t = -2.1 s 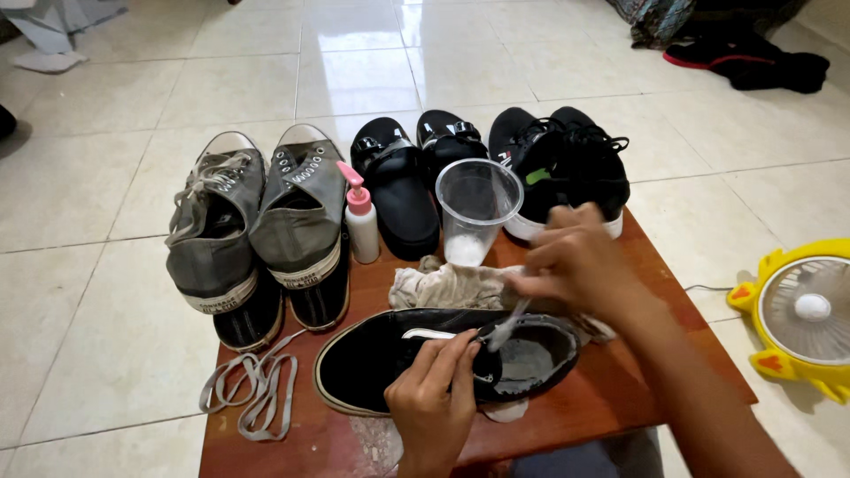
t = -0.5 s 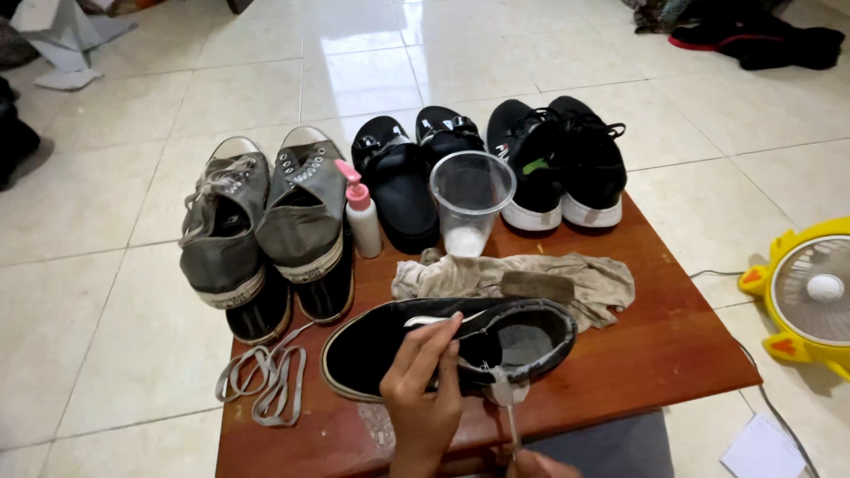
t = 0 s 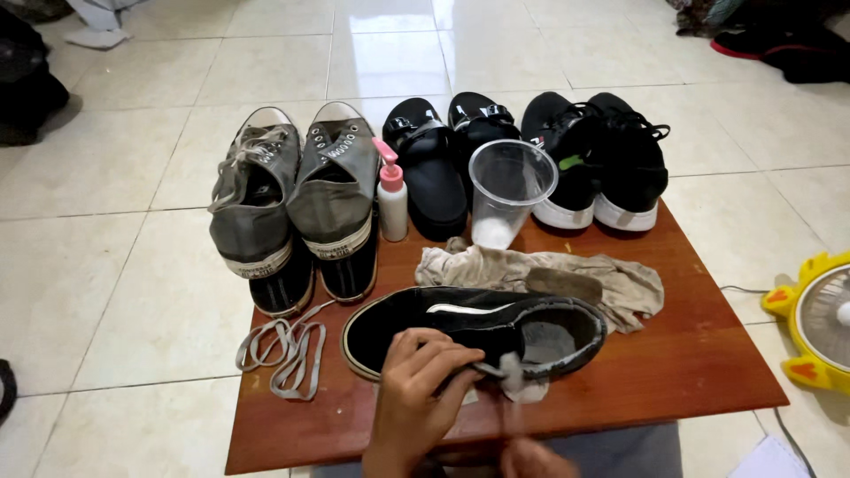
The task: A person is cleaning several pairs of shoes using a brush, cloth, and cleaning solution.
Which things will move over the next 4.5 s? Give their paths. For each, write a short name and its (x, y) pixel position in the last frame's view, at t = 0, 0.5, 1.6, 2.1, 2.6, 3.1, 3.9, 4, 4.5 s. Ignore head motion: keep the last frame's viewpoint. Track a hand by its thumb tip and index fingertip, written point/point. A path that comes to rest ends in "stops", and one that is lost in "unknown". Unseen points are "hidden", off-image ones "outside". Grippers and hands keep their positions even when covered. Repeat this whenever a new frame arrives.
clear toothbrush: (513, 396) (495, 369) (500, 383) (454, 362) (480, 395) (440, 362) (509, 395) (489, 386) (430, 356)
black sneaker with white side stripe: (473, 333) (482, 331) (504, 333) (510, 335) (509, 338) (511, 340) (498, 336) stops
left hand: (479, 363)/(481, 353) (490, 412)/(498, 402) (482, 409)/(481, 372) (455, 404)/(462, 377) (455, 417)/(466, 386) (444, 411)/(450, 371) (472, 431)/(486, 393) (464, 423)/(474, 385) (439, 409)/(441, 362)
right hand: (523, 404)/(516, 446) (499, 424)/(485, 425) (510, 369)/(522, 371) (512, 372)/(529, 391) (518, 380)/(524, 399) (519, 382)/(522, 397) (514, 378)/(521, 391) (515, 380)/(521, 394) (518, 374)/(520, 393)

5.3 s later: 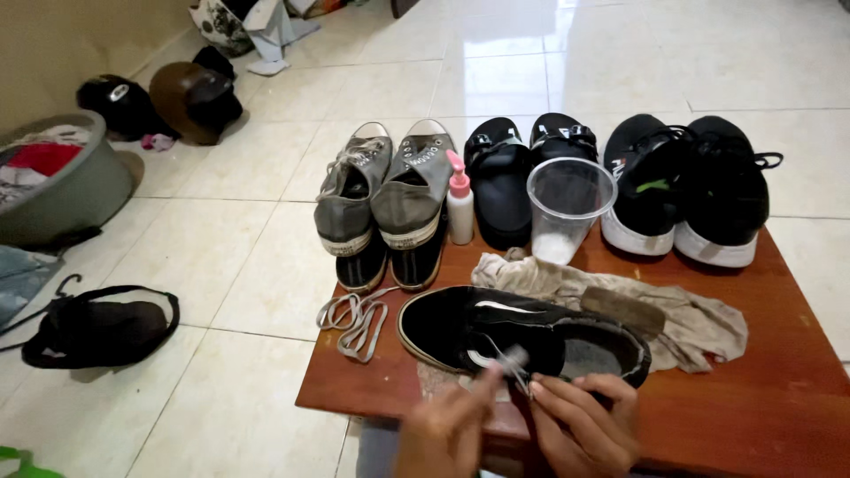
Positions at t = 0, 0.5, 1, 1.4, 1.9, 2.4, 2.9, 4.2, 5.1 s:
clear toothbrush: (505, 366) (510, 375) (467, 341) (498, 329) (517, 339) (512, 326) (522, 324) (487, 326) (467, 322)
left hand: (479, 400)/(495, 360) (479, 407)/(499, 372) (460, 383)/(464, 342) (485, 369)/(486, 330) (507, 376)/(508, 338) (503, 364)/(500, 325) (506, 366)/(507, 328) (483, 368)/(479, 328) (474, 366)/(470, 329)
right hand: (532, 377)/(531, 389) (532, 379)/(534, 394) (533, 377)/(537, 377) (558, 329)/(561, 301) (550, 315)/(550, 307) (550, 318)/(549, 315) stops

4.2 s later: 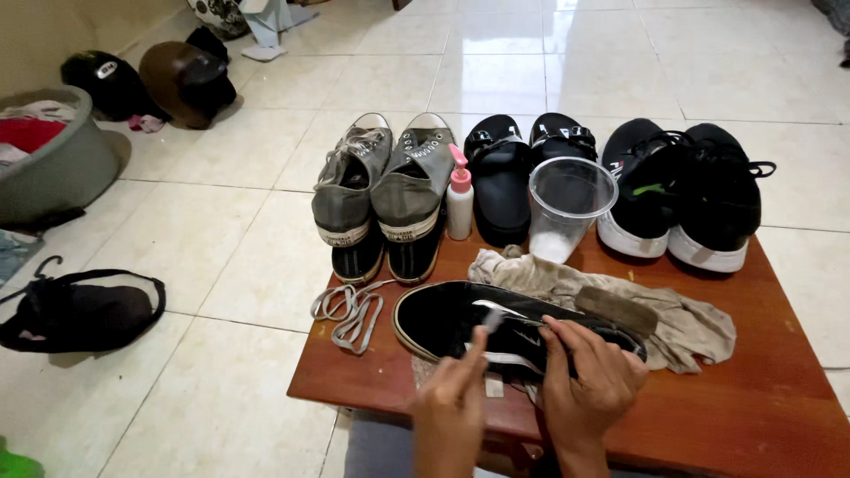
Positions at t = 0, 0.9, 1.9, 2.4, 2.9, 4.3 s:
clear toothbrush: (487, 327) (467, 322) (464, 329) (495, 328) (484, 315) (476, 332)
left hand: (482, 368)/(479, 328) (473, 366)/(470, 328) (462, 368)/(453, 332) (487, 367)/(482, 331) (481, 354)/(476, 316) (481, 370)/(473, 334)
right hand: (551, 322)/(549, 320) (553, 321)/(552, 319) (515, 324)/(513, 296) (504, 295)/(517, 299) (511, 295)/(525, 296) (548, 304)/(550, 319)

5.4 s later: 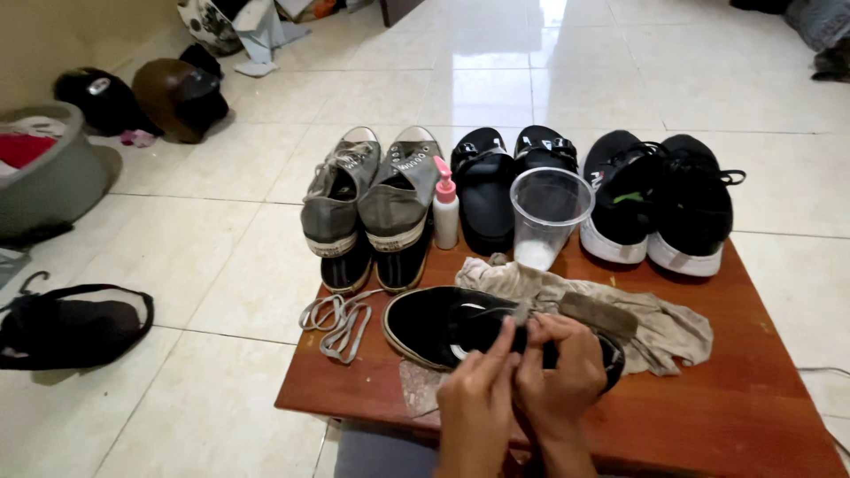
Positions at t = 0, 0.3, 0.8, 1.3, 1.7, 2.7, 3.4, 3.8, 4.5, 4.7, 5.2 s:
clear toothbrush: (515, 320) (495, 323) (520, 330) (496, 334) (521, 329) (568, 260) (561, 280) (638, 285) hidden hidden hidden
clear plastic cup: (547, 216) (547, 216) (547, 216) (547, 216) (547, 216) (707, 264) (705, 249) (709, 244) (718, 254) (729, 248) (736, 248)
stained beige cloth: (586, 305) (586, 305) (586, 305) (586, 305) (586, 305) (586, 305) (586, 305) (586, 305) (567, 307) (565, 315) (569, 282)
wooden shoe brush: (598, 313) (598, 313) (598, 313) (598, 313) (598, 313) (598, 313) (598, 313) (598, 313) (609, 318) (613, 319) (622, 323)
left hand: (509, 362)/(506, 322) (494, 366)/(489, 327) (504, 370)/(502, 331) (492, 374)/(484, 336) (507, 360)/(511, 318) (556, 280)/(566, 246) (541, 307)/(552, 270) (609, 287)/(608, 289) (646, 343)/(634, 352) (650, 348)/(638, 352) (581, 262)/(580, 270)
right hand: (541, 322)/(536, 331) (540, 325)/(536, 330) (540, 328)/(535, 327) (539, 350)/(541, 349) (602, 293)/(618, 264) (731, 287)/(747, 276) (721, 278)/(742, 265) (711, 277)/(724, 267) (730, 294)/(736, 278) (736, 284)/(745, 269) (638, 329)/(635, 295)

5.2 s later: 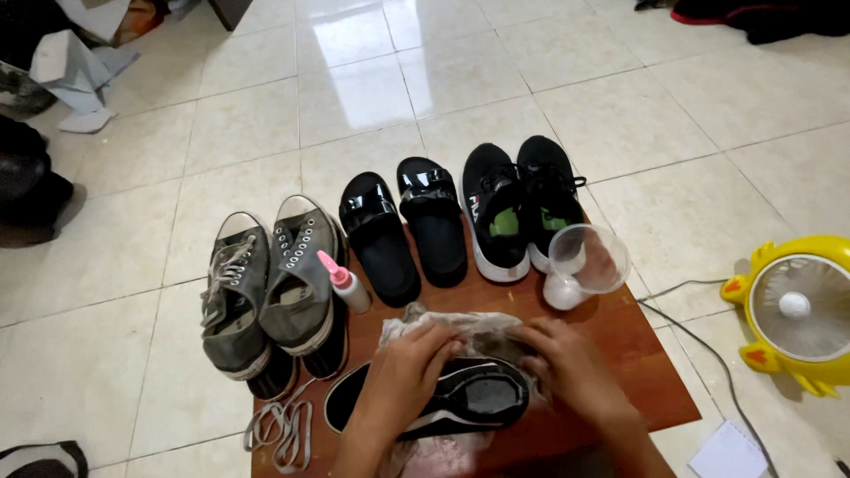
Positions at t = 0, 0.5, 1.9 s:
wooden shoe brush: (514, 345) (522, 326) (514, 315)
left hand: (458, 347)/(461, 347) (439, 368)/(443, 365) (468, 420)/(426, 423)
right hand: (524, 356)/(515, 327) (519, 353)/(515, 315) (472, 378)/(474, 365)

